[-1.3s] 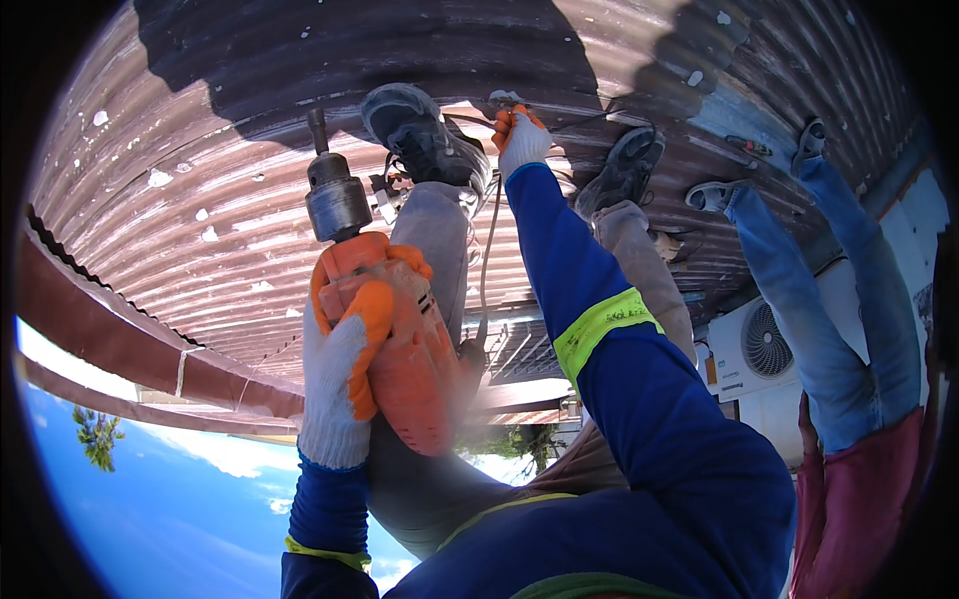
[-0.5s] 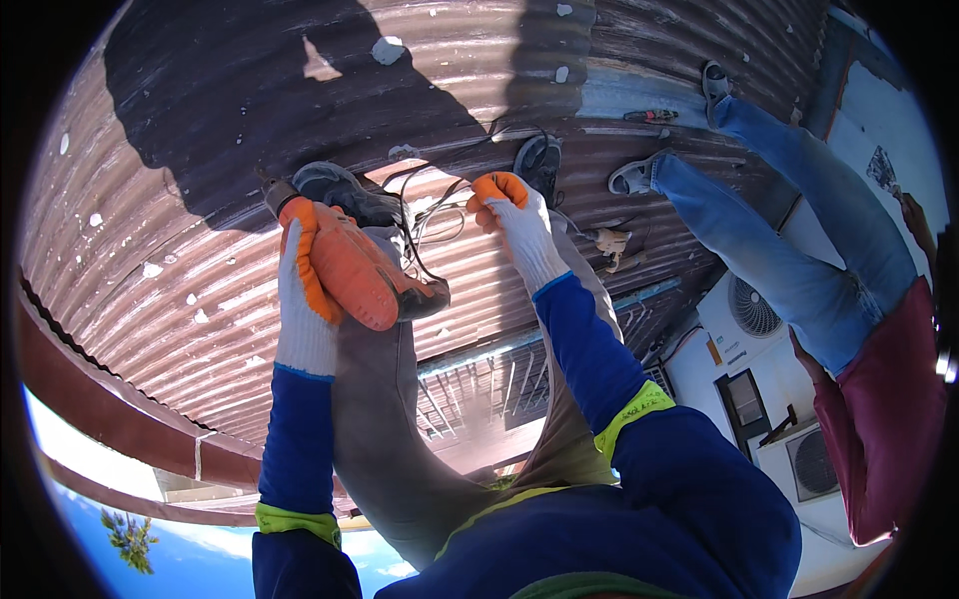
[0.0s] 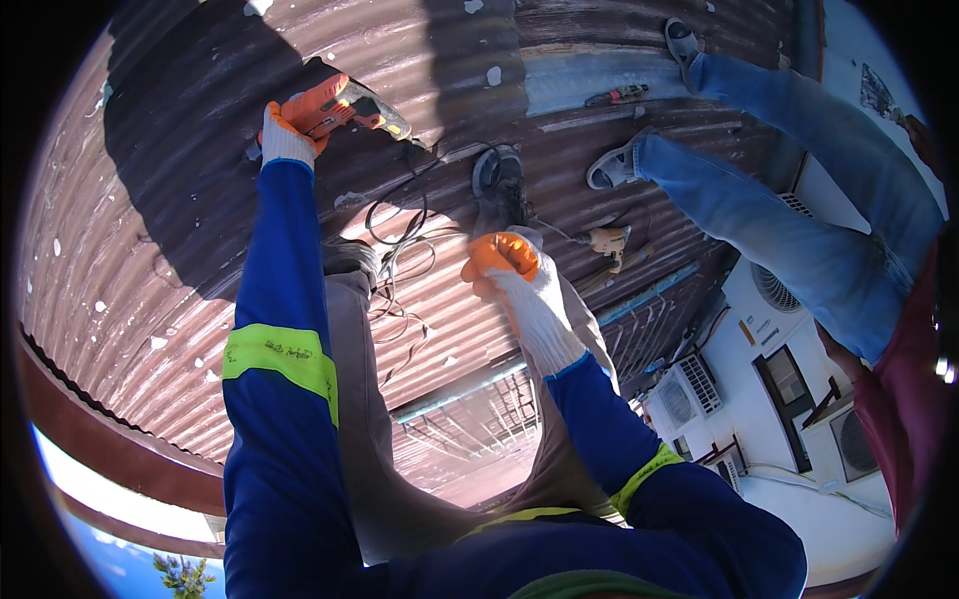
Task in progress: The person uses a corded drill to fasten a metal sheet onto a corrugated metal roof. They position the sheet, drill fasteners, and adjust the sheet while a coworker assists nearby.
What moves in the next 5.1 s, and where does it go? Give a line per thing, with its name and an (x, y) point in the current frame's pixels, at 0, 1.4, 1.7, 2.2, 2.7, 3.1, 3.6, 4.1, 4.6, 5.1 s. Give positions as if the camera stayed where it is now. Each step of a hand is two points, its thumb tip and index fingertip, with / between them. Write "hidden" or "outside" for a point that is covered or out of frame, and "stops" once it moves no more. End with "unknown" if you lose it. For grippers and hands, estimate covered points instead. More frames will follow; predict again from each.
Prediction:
left hand: (286, 102)/(301, 101) outside outside outside unknown
right hand: (487, 251)/(479, 243) outside outside outside unknown

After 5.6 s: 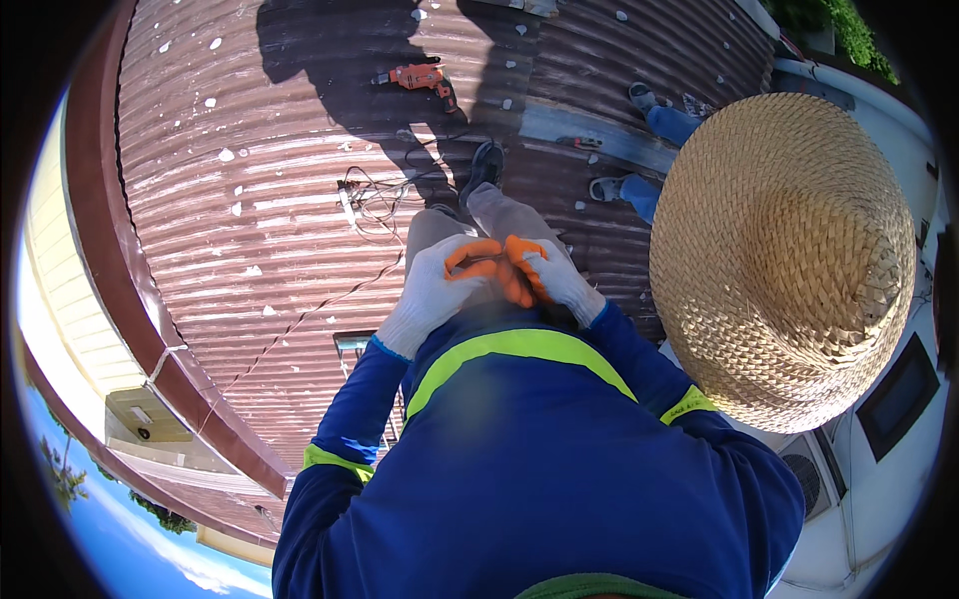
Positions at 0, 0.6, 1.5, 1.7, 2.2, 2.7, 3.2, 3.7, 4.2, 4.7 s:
thin metal fastener: hidden hidden hidden hidden (593, 244) (612, 193) (623, 159) (617, 195) hidden hidden
left hand: (492, 266)/(492, 247) (467, 301)/(463, 279) (462, 320)/(469, 300) (489, 329)/(489, 309) (592, 258)/(579, 228) (612, 280)/(604, 263) (577, 357)/(569, 350) (623, 323)/(614, 316) (627, 275)/(607, 280) (554, 244)/(533, 256)
right hand: (514, 246)/(501, 269) (480, 273)/(471, 291) (481, 326)/(471, 327) (499, 326)/(489, 337) (611, 246)/(599, 241) (681, 199)/(676, 193) (634, 156)/(626, 152) (621, 191)/(614, 189) (521, 241)/(512, 237) (541, 246)/(533, 240)

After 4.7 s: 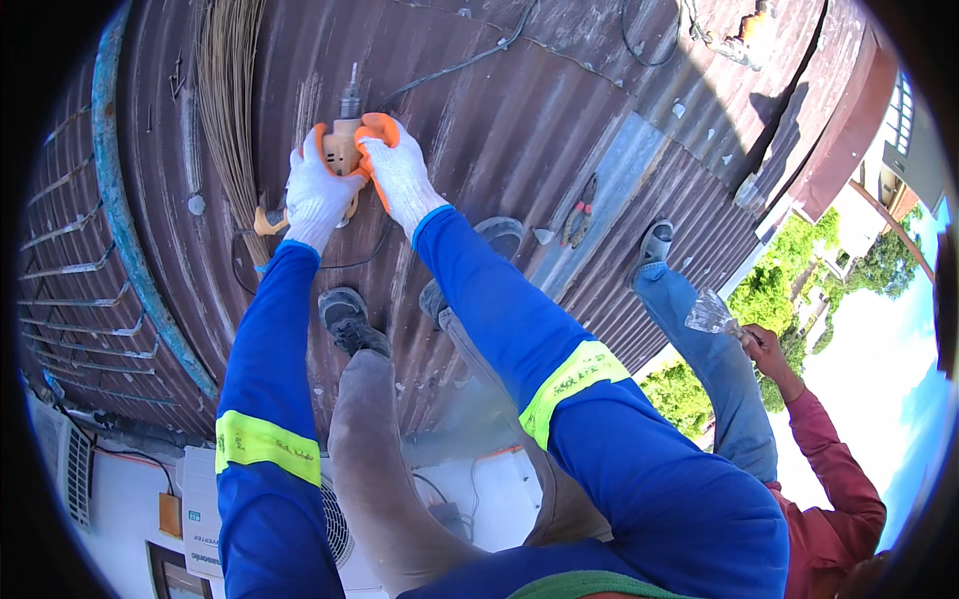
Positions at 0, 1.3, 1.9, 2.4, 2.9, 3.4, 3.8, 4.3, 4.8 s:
orange corded drill: (754, 36) (754, 36) hidden (851, 498) hidden hidden outside (166, 517) (430, 588)
yellow corded drill: (343, 153) (183, 211) stops
black power cord: (652, 57) (435, 88) (387, 96) (403, 325) (455, 497) outside outside (279, 527) (508, 165)
left hand: (356, 176)/(314, 128) (803, 348)/(717, 239) unknown
right hand: (361, 141)/(368, 118) (536, 430)/(626, 337) (864, 212)/(816, 128) unknown

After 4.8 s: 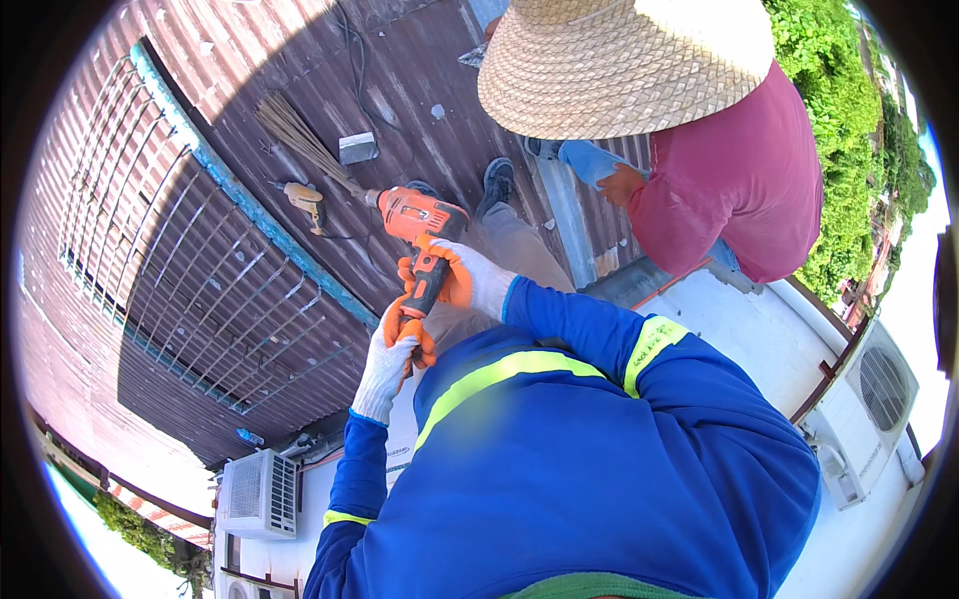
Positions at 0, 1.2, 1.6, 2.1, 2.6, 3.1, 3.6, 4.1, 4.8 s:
orange corded drill: (420, 219) (483, 286) (491, 280) (504, 283) (508, 286) (509, 281) stops
left hand: (412, 334)/(404, 302) (416, 263)/(458, 251) (435, 258)/(467, 246) (452, 260)/(476, 256) (458, 264)/(481, 258) (457, 261)/(486, 251) (457, 259)/(486, 249) (460, 262)/(486, 252) (466, 262)/(489, 257)
right hand: (425, 239)/(414, 248) (524, 316)/(517, 287) (539, 315)/(533, 285) (546, 324)/(541, 292) (549, 326)/(545, 296) (554, 324)/(546, 293) (552, 322)/(546, 288) stops

